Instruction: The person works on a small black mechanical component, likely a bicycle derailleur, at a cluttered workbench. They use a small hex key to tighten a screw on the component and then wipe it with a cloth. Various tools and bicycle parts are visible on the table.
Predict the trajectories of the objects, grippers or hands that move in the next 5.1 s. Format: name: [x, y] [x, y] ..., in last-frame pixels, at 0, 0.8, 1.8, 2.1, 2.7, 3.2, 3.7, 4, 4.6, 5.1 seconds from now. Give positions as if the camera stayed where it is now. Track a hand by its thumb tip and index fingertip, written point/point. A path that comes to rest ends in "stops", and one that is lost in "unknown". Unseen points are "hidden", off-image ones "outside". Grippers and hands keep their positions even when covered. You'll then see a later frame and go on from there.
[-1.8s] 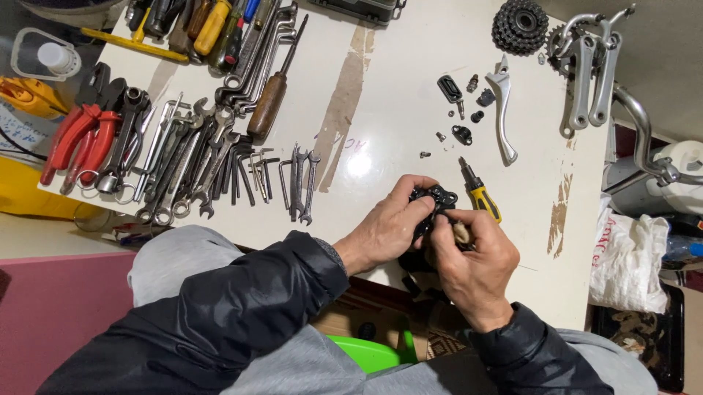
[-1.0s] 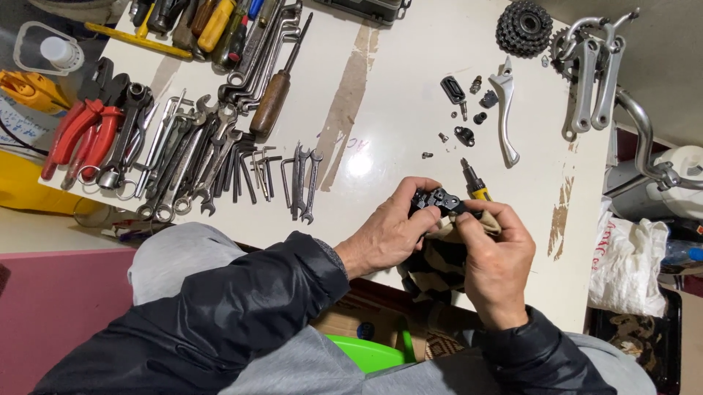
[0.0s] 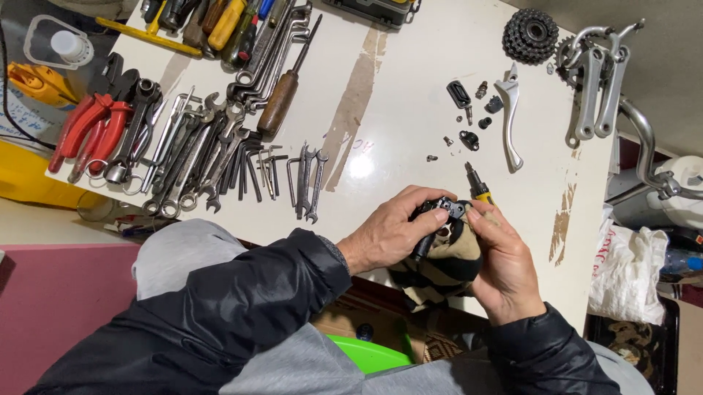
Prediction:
small black bicycle brake lever body: [438, 219] [429, 215] [431, 216] [432, 217] [426, 218] [429, 217] [432, 218] [428, 214] [431, 209] [429, 206]
left hand: [442, 210]/[447, 196] [440, 212]/[456, 197] [440, 211]/[455, 199] [443, 206]/[454, 204] [442, 209]/[448, 202] [443, 198]/[449, 195] [449, 204]/[454, 202] [441, 199]/[446, 195] [446, 227]/[445, 196] [439, 229]/[430, 185]
right hand: [472, 215]/[470, 205] [457, 224]/[461, 218] [451, 227]/[458, 222] [455, 221]/[459, 218] [437, 225]/[443, 225] [456, 219]/[462, 212] [455, 215]/[457, 210] [450, 217]/[454, 213] [465, 215]/[467, 207] [470, 213]/[475, 207]

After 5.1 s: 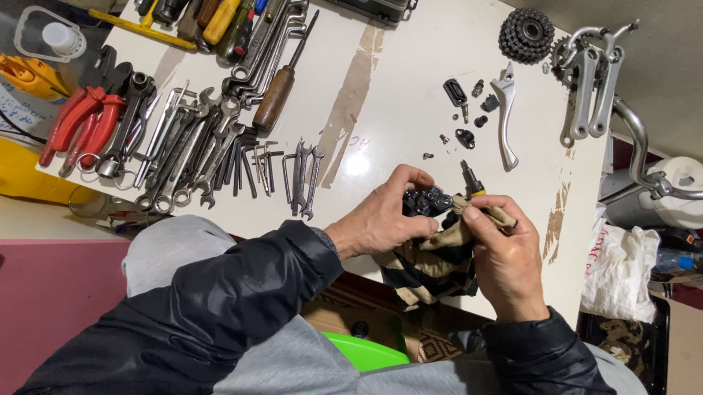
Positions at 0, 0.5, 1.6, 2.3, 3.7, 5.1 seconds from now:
small black bicycle brake lever body: [425, 203] [431, 220] [430, 202] [427, 202] [424, 201] [422, 213]
camouflage cloth: [433, 257] [434, 262] [434, 254] [424, 257] [421, 256] [419, 260]
left hand: [435, 226]/[427, 182] [435, 243]/[444, 204] [441, 211]/[442, 187] [434, 193]/[447, 178] [439, 203]/[430, 170] [429, 186]/[440, 178]
right hand: [466, 210]/[471, 204] [465, 210]/[466, 199] [482, 204]/[484, 194] [447, 219]/[453, 205] [440, 215]/[444, 212] [449, 209]/[452, 197]

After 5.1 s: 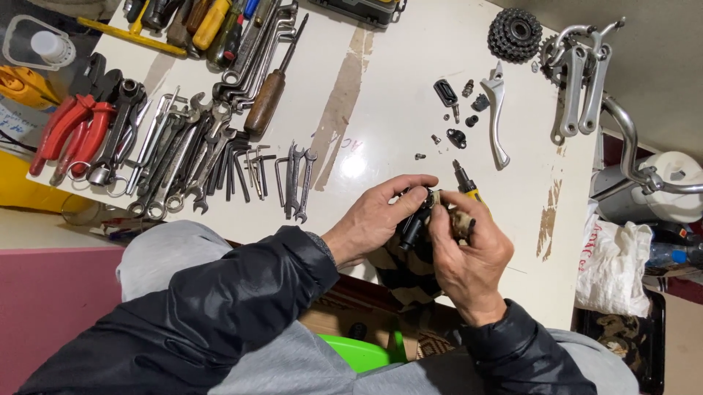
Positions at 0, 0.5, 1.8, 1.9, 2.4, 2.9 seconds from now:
small black bicycle brake lever body: [415, 214] [414, 213] [410, 202] [410, 201] [408, 204] [397, 186]
left hand: [422, 187]/[432, 179] [416, 183]/[431, 183] [406, 170]/[419, 174] [403, 170]/[420, 176] [401, 169]/[421, 174] [394, 151]/[394, 161]
right hand: [442, 210]/[444, 197] [433, 212]/[432, 202] [428, 211]/[424, 205] [426, 213]/[422, 207] [411, 229]/[409, 221] [428, 224]/[428, 216]

